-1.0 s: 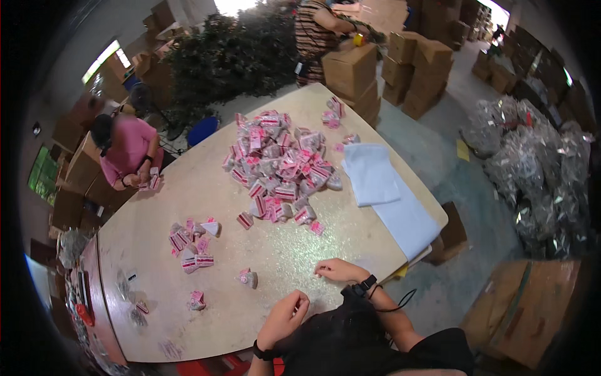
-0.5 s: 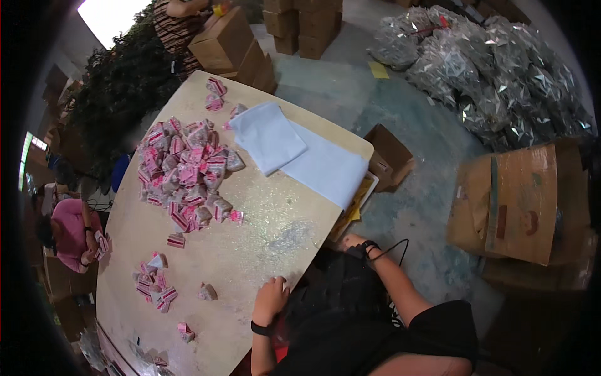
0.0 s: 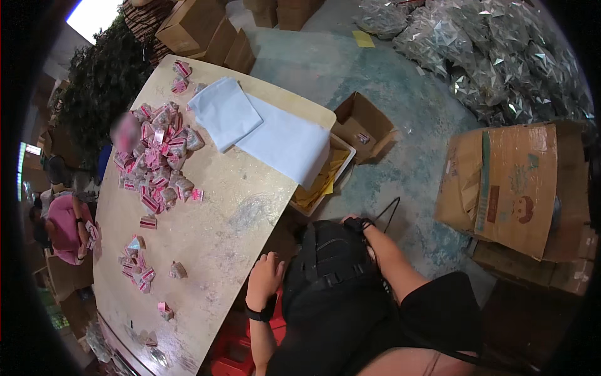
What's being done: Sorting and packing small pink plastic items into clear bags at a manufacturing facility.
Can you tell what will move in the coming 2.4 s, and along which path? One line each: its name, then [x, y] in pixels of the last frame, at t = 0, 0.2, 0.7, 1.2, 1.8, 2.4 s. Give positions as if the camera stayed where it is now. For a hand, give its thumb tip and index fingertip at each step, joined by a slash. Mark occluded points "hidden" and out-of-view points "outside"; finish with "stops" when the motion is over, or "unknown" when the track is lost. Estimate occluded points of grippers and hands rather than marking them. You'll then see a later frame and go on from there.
open brown cardboard box: [363, 128] [363, 128] [363, 128] [363, 126] [406, 96] [398, 49]
left hand: [283, 263]/[277, 258] [294, 258]/[292, 256] [362, 300]/[363, 302] [380, 262]/[380, 266] [429, 191]/[416, 199] [453, 118]/[437, 118]
right hand: [340, 222]/[341, 225] [358, 206]/[361, 209] [394, 188]/[397, 183] [390, 147]/[387, 144] [411, 87]/[410, 88] [461, 107]/[447, 95]

